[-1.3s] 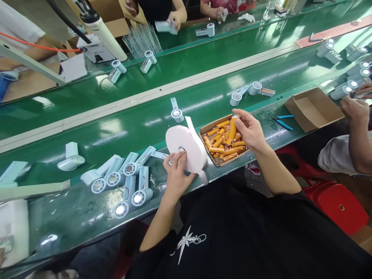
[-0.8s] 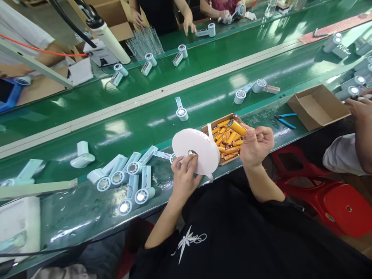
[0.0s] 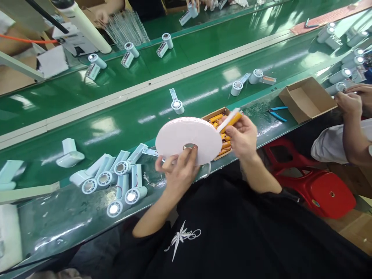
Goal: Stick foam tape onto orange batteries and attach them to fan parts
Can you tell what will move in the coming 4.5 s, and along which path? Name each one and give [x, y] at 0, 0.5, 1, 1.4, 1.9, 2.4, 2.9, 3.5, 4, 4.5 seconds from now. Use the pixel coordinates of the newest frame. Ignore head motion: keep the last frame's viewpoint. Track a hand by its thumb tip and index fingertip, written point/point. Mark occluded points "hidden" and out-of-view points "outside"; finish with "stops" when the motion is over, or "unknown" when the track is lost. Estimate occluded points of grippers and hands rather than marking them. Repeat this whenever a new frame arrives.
white foam tape roll: [189, 142] [219, 143] [227, 140] [227, 140] [227, 140] [227, 140] [227, 140] [218, 144] [185, 147] [168, 149]
orange battery: [231, 121] [294, 124] [298, 121] [252, 92] [247, 94] [244, 96] hidden hidden [262, 78] [262, 78]
light blue fan housing: [239, 84] [239, 84] [243, 95] [241, 95] [242, 97] [242, 94] [250, 91] [242, 78] [254, 76] [254, 76]
left hand: [196, 160]/[197, 146] [234, 130]/[233, 124] [234, 95]/[237, 98] [234, 95]/[239, 97] [242, 94]/[242, 94] [247, 87]/[248, 88] [252, 86]/[254, 85] [206, 162]/[216, 150] [191, 166]/[186, 148] [183, 167]/[172, 151]
right hand: [222, 128]/[223, 118] [298, 116]/[309, 105] [311, 108]/[322, 99] [261, 85]/[262, 77] [253, 92]/[252, 85] [249, 96]/[247, 92] [251, 97]/[248, 94] [245, 83]/[247, 82] [212, 168]/[211, 164] [206, 144]/[203, 137]

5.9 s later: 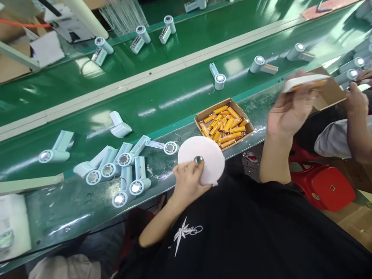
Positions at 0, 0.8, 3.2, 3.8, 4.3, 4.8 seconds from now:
white foam tape roll: [201, 160] [215, 140] [184, 142] [171, 158] [181, 146] [176, 150]
orange battery: [308, 84] [296, 127] [240, 82] hidden hidden hidden
light blue fan housing: [218, 78] [238, 86] [230, 70] [230, 70] hidden hidden
light blue fan housing: [120, 126] [120, 126] [120, 126] [120, 126] [127, 118] [132, 112]
left hand: [209, 176]/[204, 157] [230, 97]/[230, 93] [201, 159]/[189, 139] [187, 161]/[176, 156] [198, 158]/[187, 146] [196, 161]/[183, 148]
right hand: [289, 93]/[290, 82] [283, 133]/[293, 124] [234, 112]/[230, 111] [176, 132]/[177, 127] unknown

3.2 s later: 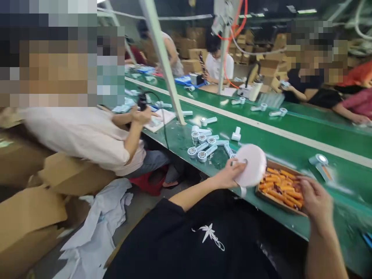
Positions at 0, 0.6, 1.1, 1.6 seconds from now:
white foam tape roll: [249, 165] [230, 165] [238, 167] [234, 166]
left hand: [243, 187]/[251, 168] [230, 179]/[231, 168] [237, 187]/[240, 172] [234, 186]/[236, 170]
right hand: [304, 184]/[299, 183] [246, 158]/[247, 157] unknown

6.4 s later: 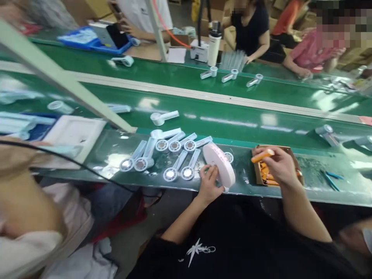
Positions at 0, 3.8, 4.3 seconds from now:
white foam tape roll: [219, 165] [271, 164] [271, 164]
light blue fan housing: [228, 157] hidden [248, 132]
orange battery: [262, 156] [257, 117] [258, 126]
right hand: [259, 158]/[255, 153] [254, 121]/[253, 115] [254, 128]/[252, 122]

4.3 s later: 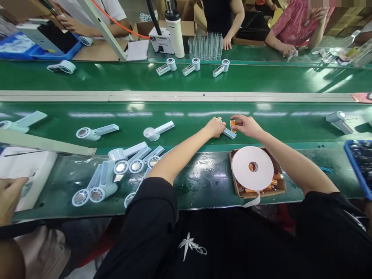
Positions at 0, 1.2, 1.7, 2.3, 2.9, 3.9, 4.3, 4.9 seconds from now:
white foam tape roll: [252, 167] [252, 167] [252, 167] [252, 167] [252, 167] [238, 160] [196, 151] [219, 161]
light blue fan housing: [227, 131] hidden [247, 136] [244, 133] [250, 132] [293, 143] stops
orange battery: [234, 125] [249, 127] [249, 129] [250, 129] hidden [301, 149] stops
right hand: [232, 128]/[229, 120] [241, 127]/[244, 119] [243, 130]/[244, 123] [243, 133]/[240, 125] [242, 138]/[244, 135] [267, 193]/[263, 190] [242, 190]/[244, 189] [286, 180]/[288, 166]

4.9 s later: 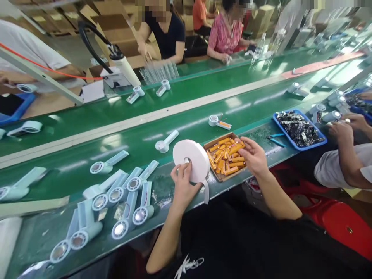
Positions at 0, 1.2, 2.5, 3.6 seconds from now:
white foam tape roll: [191, 160] [199, 162] [219, 156] [219, 156]
orange battery: [236, 149] [233, 149] [243, 150] [203, 120]
light blue fan housing: [166, 143] [166, 143] [188, 125] [197, 128]
left hand: [197, 181]/[190, 165] [215, 180]/[205, 165] [187, 132]/[191, 127] [196, 126]/[198, 127]
right hand: [236, 153]/[238, 142] [237, 146]/[231, 143] [242, 150]/[244, 142] [201, 122]/[200, 117]

